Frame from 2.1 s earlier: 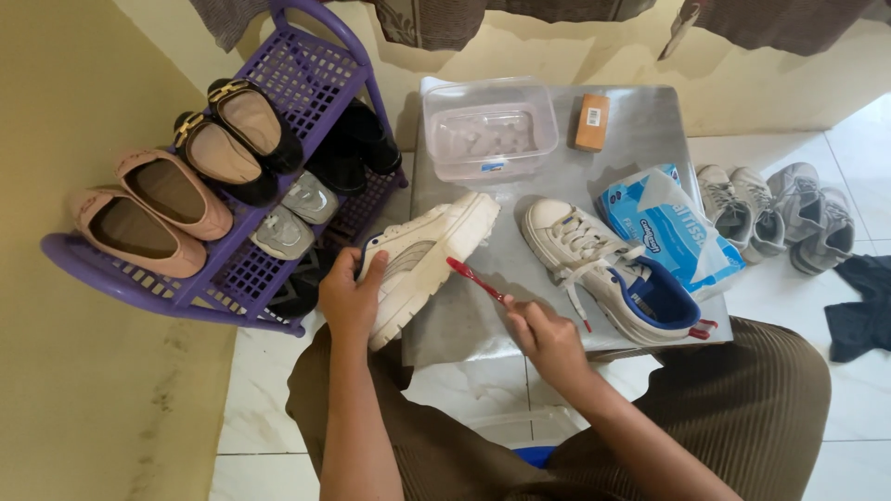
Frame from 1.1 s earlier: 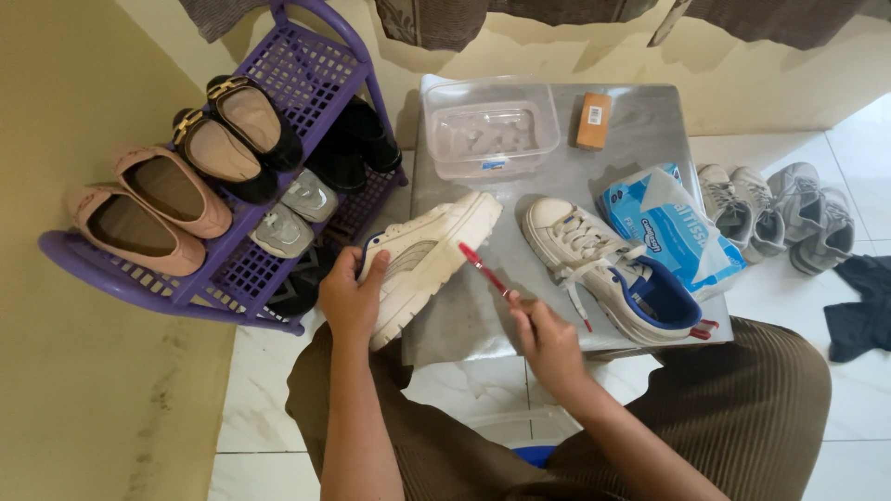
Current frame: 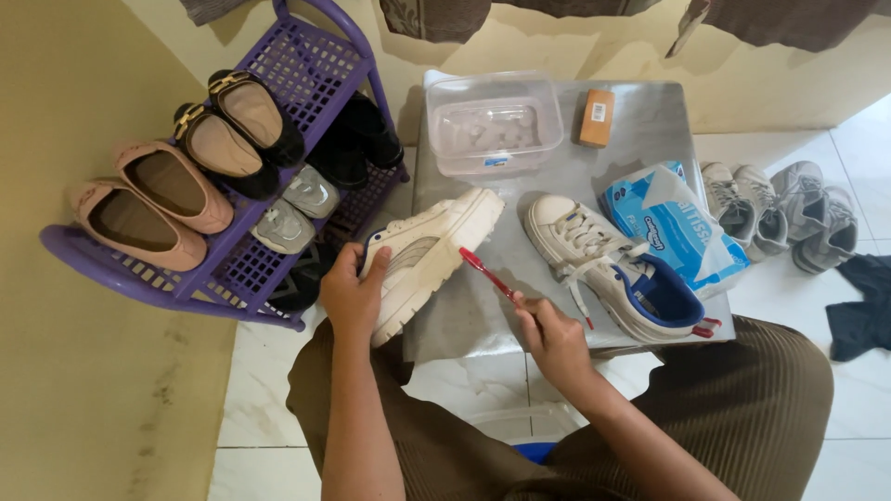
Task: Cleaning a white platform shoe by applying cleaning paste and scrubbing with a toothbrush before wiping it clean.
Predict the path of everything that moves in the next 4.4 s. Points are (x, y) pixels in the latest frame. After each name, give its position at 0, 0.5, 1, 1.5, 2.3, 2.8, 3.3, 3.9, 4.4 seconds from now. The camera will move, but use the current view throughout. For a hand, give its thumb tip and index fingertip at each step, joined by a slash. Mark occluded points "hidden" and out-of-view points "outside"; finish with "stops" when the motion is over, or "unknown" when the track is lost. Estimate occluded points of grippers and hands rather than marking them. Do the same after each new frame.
red toothbrush: (498, 283) (501, 282) (495, 297) (502, 290) (504, 288) (504, 288) (499, 297) (493, 300) (505, 286)
right hand: (516, 307)/(519, 315) (518, 308)/(527, 313) (510, 322)/(522, 330) (516, 315)/(518, 317) (518, 317)/(520, 319) (517, 315)/(517, 315) (513, 321)/(514, 321) (507, 324)/(508, 326) (519, 313)/(518, 312)

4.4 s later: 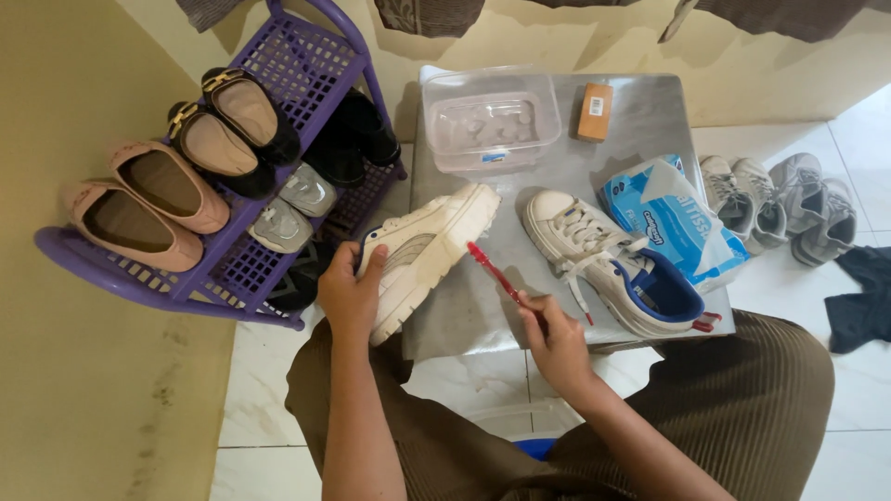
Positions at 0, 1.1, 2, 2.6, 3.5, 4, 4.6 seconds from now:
red toothbrush: (504, 283) (505, 289) (503, 289) (500, 288) (501, 281) (487, 304) (490, 290)
right hand: (518, 310)/(517, 309) (520, 314)/(519, 310) (515, 316)/(515, 312) (515, 315)/(514, 314) (520, 309)/(519, 309) (501, 328)/(501, 328) (506, 318)/(506, 317)

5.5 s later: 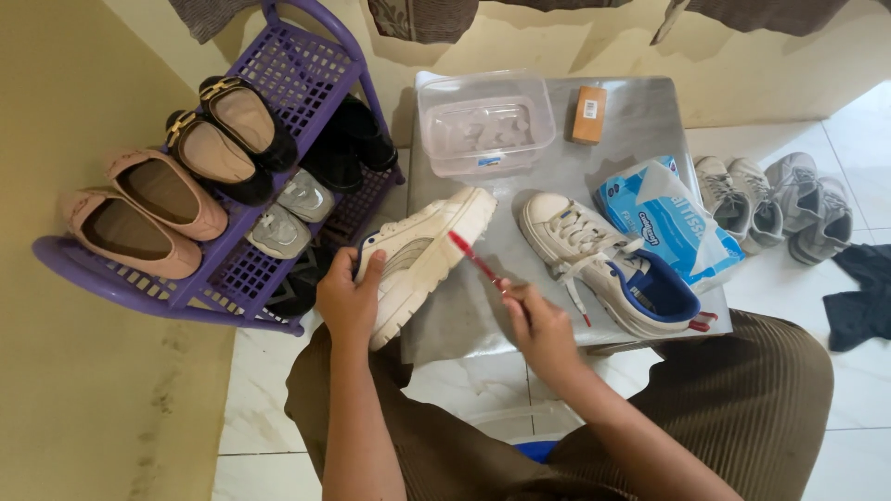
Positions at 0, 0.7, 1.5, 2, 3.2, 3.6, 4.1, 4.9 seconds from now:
red toothbrush: (489, 271) (483, 275) (504, 244) (491, 249) (492, 253) (478, 272) (482, 258) (475, 273)
right hand: (500, 299)/(501, 303) (494, 302)/(496, 305) (514, 274)/(516, 274) (505, 280)/(503, 274) (503, 280)/(506, 278) (491, 302)/(493, 301) (495, 289)/(496, 284) (492, 299)/(494, 297)

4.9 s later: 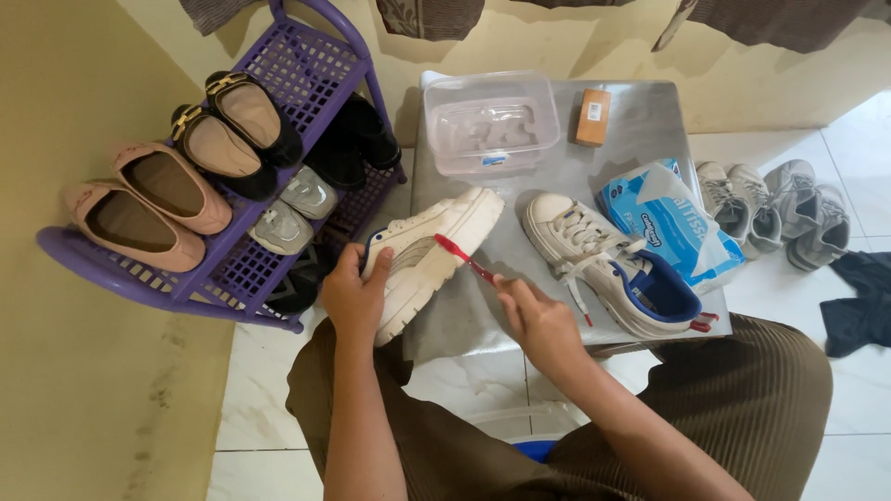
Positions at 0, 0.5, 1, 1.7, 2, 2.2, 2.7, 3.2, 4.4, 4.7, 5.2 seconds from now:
red toothbrush: (480, 270) (476, 273) (475, 278) (475, 277) (480, 271) (462, 294) (466, 288) (481, 271) (500, 267) (505, 254) (484, 284)
right hand: (496, 296)/(498, 294) (487, 297)/(498, 305) (488, 302)/(492, 302) (492, 304)/(490, 300) (497, 301)/(500, 299) (481, 317)/(473, 314) (488, 311)/(486, 309) (497, 298)/(507, 301) (518, 300)/(521, 301) (520, 282)/(521, 284) (497, 310)/(498, 308)

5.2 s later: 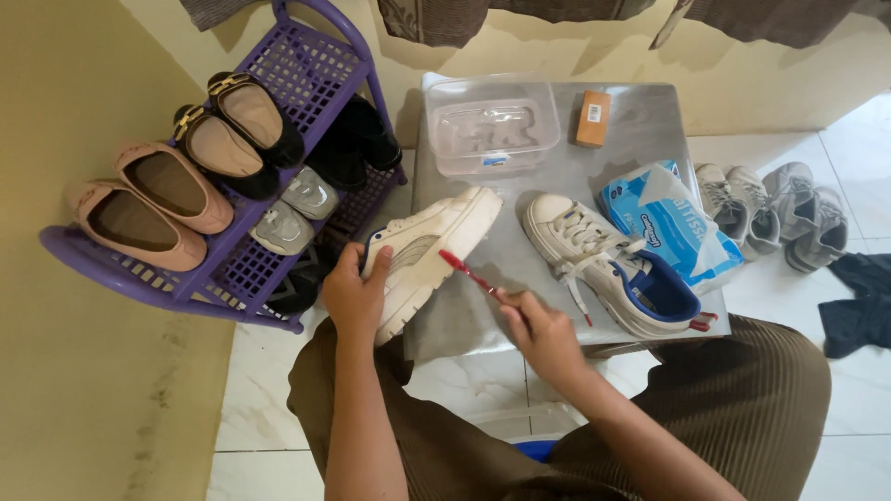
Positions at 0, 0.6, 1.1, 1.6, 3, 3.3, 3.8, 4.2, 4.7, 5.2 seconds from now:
red toothbrush: (483, 284) (496, 271) (508, 265) (526, 240) (528, 228) (529, 217) (523, 219) (546, 137) stops
left hand: (389, 248)/(372, 263) (389, 250)/(373, 260) (386, 248)/(370, 261) (387, 249)/(371, 263) (386, 247)/(372, 261) (386, 249)/(372, 263) (386, 250)/(371, 261) (385, 254)/(370, 264) (401, 264)/(381, 274) (394, 263)/(376, 273)
right hand: (496, 310)/(497, 309) (505, 299)/(506, 295) (519, 300)/(518, 290) (538, 276)/(540, 262) (537, 256)/(539, 244) (538, 249)/(544, 241) (536, 256)/(538, 245) (554, 158)/(554, 143) (561, 142)/(556, 138) (561, 138)/(557, 138)

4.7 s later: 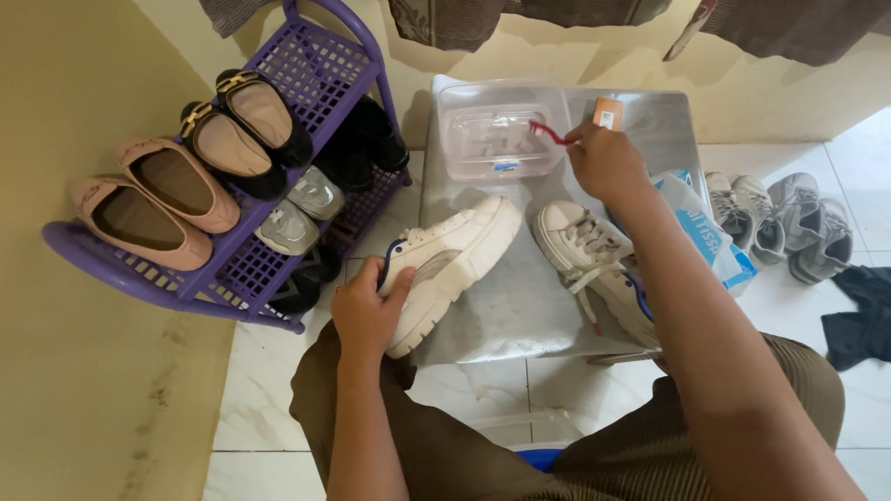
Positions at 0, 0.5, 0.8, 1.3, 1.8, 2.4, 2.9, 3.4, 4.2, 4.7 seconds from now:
red toothbrush: (560, 139) (560, 141) (554, 127) (568, 168) (536, 245) (531, 268) (541, 269) (530, 295) (548, 280) (532, 305)
right hand: (574, 149)/(568, 144) (574, 145)/(569, 144) (576, 140)/(567, 136) (585, 188)/(577, 178) (557, 280)/(550, 258) (558, 306)/(552, 300) (565, 307)/(563, 300) (554, 329)/(553, 328) (570, 316)/(567, 308) (559, 337)/(555, 330)

